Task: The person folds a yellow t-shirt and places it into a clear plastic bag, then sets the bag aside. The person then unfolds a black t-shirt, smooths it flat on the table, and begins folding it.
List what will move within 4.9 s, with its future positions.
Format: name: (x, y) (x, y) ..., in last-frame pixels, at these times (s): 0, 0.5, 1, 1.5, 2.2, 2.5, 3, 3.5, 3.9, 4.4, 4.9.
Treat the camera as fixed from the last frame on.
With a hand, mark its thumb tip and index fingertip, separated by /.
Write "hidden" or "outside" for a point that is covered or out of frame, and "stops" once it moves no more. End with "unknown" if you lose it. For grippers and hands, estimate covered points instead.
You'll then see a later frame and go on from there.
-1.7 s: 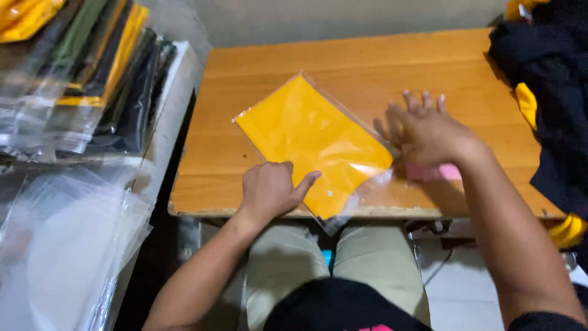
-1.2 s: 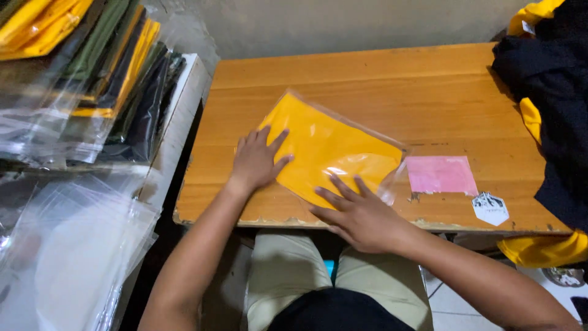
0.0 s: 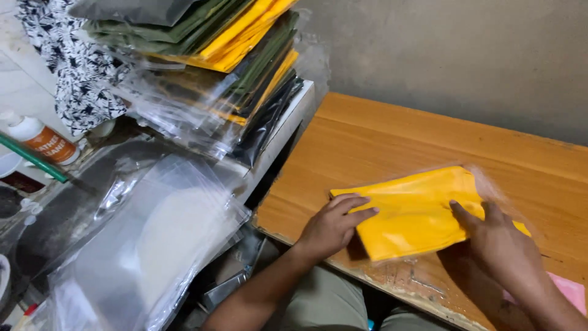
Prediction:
yellow t-shirt in clear plastic bag: (418, 213) (419, 82) outside outside hidden hidden hidden hidden hidden hidden hidden
black t-shirt: hidden hidden hidden hidden hidden outside outside outside (471, 218) (479, 221) (487, 206)
left hand: (348, 223)/(375, 212) (342, 71)/(376, 48) (112, 3)/outside (142, 1)/outside (424, 89)/(417, 30) (464, 175)/(460, 148) (476, 214)/(472, 186) (472, 204)/(472, 173) (417, 174)/(421, 147) (421, 187)/(431, 179) (410, 152)/(412, 140)
right hand: (459, 241)/(450, 207) (473, 75)/(463, 38) outside outside (476, 115)/(470, 84) outside unknown

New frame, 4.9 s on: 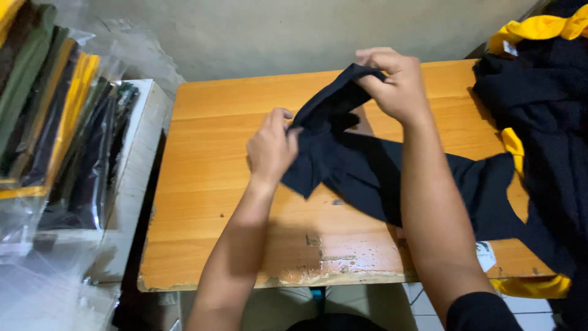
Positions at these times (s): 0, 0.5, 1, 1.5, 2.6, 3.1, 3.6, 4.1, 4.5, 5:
black t-shirt: (372, 175) (367, 156) (355, 180) (347, 193) (370, 207) (386, 217) (292, 176) (310, 168) (312, 166) (303, 162)
left hand: (292, 132)/(289, 119) (185, 113)/(196, 109) (200, 109)/(213, 109) (220, 115)/(230, 118) (256, 108)/(246, 113) (311, 302)/(279, 274) (182, 218)/(164, 218) (278, 219)/(262, 205) (273, 236)/(260, 238) (269, 145)/(265, 121)
right hand: (355, 75)/(370, 85) (320, 208)/(301, 175) (281, 233)/(269, 221) (248, 219)/(244, 202) (312, 194)/(330, 168) (431, 155)/(401, 157) (268, 103)/(248, 71) (377, 148)/(389, 132) (406, 81)/(409, 71) (398, 156)/(387, 141)

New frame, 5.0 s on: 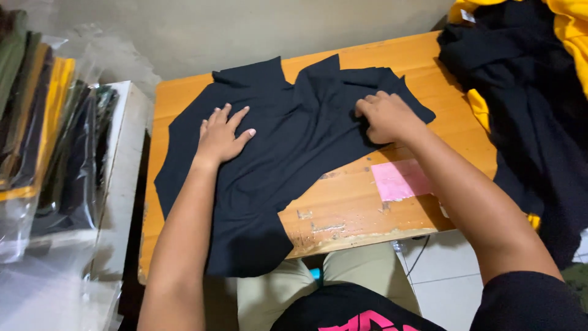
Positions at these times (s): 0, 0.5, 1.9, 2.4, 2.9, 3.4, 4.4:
black t-shirt: (285, 143) (307, 143) (309, 143) (306, 137) (306, 137) (302, 152) (310, 157)
left hand: (251, 132)/(245, 110) (236, 132)/(218, 114) (272, 109)/(254, 90) (264, 138)/(251, 143) (273, 208)/(277, 210) (247, 235)/(260, 237) (263, 238)/(268, 245)
right hand: (374, 129)/(362, 116) (423, 193)/(425, 193) (322, 94)/(329, 71) (330, 85)/(332, 63) (335, 204)/(334, 196) (396, 194)/(395, 179) (465, 189)/(473, 176)

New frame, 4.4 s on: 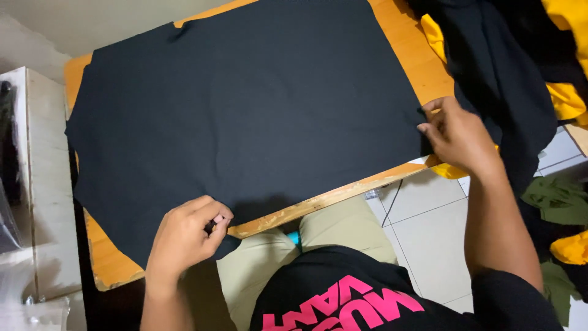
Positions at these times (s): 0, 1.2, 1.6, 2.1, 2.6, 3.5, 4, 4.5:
black t-shirt: (253, 120) (249, 107) (245, 102) (238, 112) (241, 118) (233, 119) (251, 103) (251, 108)
left hand: (217, 219)/(224, 224) (169, 108)/(139, 83) (174, 175)/(145, 155) (173, 245)/(158, 255) (173, 260)/(161, 261) (147, 165)/(105, 144) (146, 152)/(101, 132) (239, 219)/(233, 179)
right hand: (424, 125)/(432, 109) (309, 29)/outside (307, 26)/outside (230, 221)/(214, 195) (235, 235)/(226, 224) (265, 125)/(255, 89) (334, 97)/(335, 52) (349, 158)/(348, 106)

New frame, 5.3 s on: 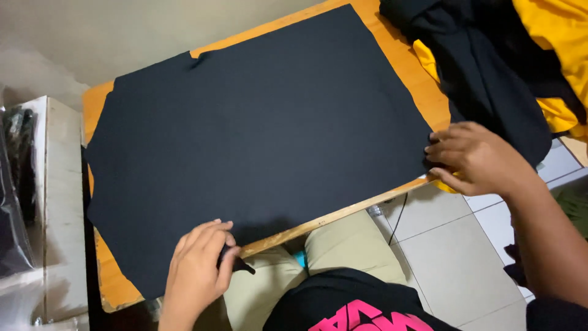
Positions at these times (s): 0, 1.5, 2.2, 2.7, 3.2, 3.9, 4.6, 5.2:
black t-shirt: (262, 143) (258, 139) (259, 141) (274, 141) (269, 144) (266, 140) (252, 147) (259, 143)
left hand: (237, 251)/(231, 246) (200, 122)/(174, 99) (155, 116)/(129, 97) (211, 97)/(194, 70) (223, 88)/(200, 65) (234, 140)/(207, 116) (252, 249)/(248, 217) (168, 159)/(134, 139)
right hand: (429, 170)/(426, 154) (297, 44)/(308, 14) (299, 40)/(302, 17) (241, 83)/(236, 57) (319, 20)/outside (383, 101)/(396, 69) (392, 153)/(400, 115) (310, 167)/(298, 127)

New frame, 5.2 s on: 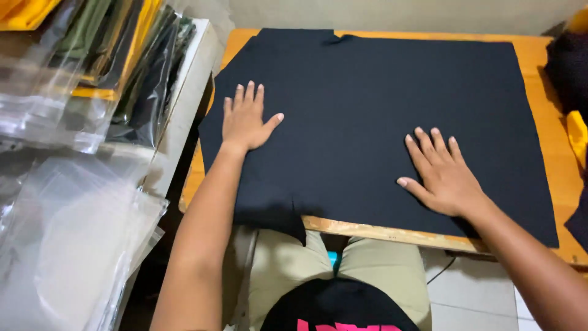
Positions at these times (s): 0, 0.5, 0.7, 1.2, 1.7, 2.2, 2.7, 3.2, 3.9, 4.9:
black t-shirt: (367, 133) (379, 133) (380, 136) (377, 134) (372, 137) (367, 143) (371, 142) (363, 143) (367, 138) (368, 130)
left hand: (283, 110)/(264, 80) (285, 82)/(264, 58) (301, 71)/(278, 47) (288, 60)/(263, 43) (330, 153)/(317, 117) (345, 200)/(347, 158) (353, 206)/(358, 164) (317, 233)/(331, 197) (301, 220)/(307, 207) (263, 124)/(235, 98)
right hand: (404, 178)/(410, 136) (407, 179)/(413, 137) (406, 181)/(413, 138) (404, 183)/(411, 141) (412, 182)/(423, 140) (461, 178)/(494, 143) (434, 181)/(449, 140) (474, 243)/(470, 197) (479, 241)/(470, 212) (332, 142)/(342, 98)

